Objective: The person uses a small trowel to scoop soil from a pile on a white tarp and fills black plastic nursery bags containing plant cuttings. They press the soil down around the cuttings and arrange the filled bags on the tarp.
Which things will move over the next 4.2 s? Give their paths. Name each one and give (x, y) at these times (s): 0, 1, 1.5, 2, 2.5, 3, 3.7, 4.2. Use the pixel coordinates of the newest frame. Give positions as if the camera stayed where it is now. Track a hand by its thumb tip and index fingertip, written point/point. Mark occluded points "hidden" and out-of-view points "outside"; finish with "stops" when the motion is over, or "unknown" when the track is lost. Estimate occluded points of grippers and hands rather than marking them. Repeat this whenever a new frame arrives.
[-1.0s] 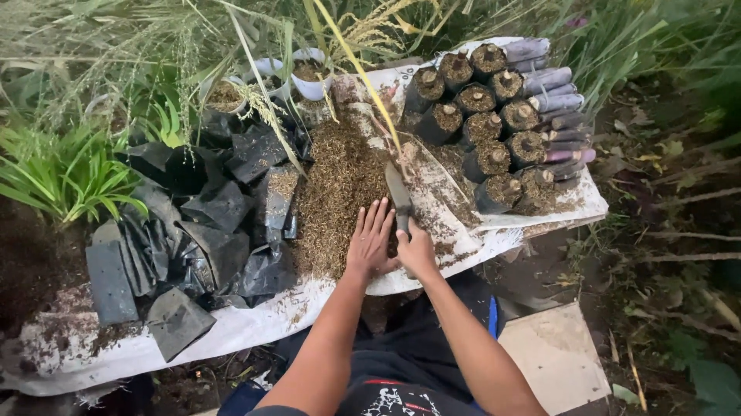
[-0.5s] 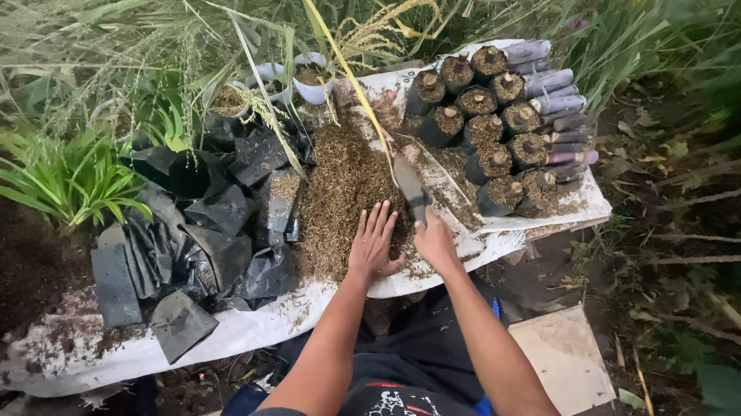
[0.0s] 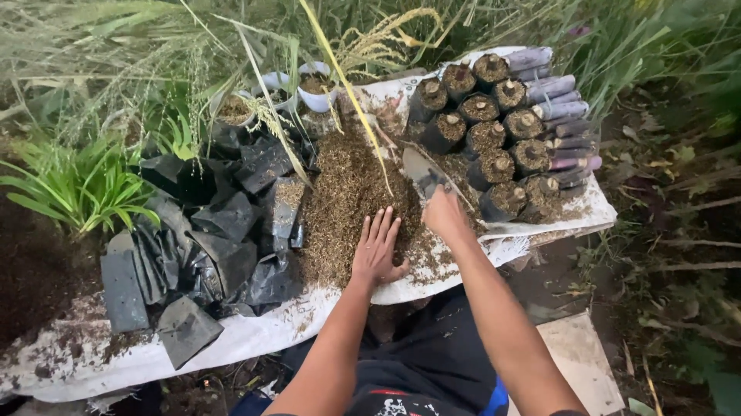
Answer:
small metal trowel with grey-green handle: (430, 183) (430, 179) (425, 183) (421, 205) (485, 235) (440, 225) (465, 246) (456, 238)
left hand: (406, 264)/(398, 218) (406, 265)/(399, 219) (407, 265)/(399, 218) (407, 265)/(399, 218) (406, 264)/(399, 218) (406, 263)/(399, 218) (399, 249)/(399, 218) (408, 232)/(400, 207)
right hand: (427, 210)/(441, 192) (430, 201)/(439, 194) (431, 212)/(435, 203) (428, 237)/(434, 224) (489, 264)/(484, 263) (443, 255)/(447, 242) (464, 279)/(462, 273) (451, 275)/(459, 247)

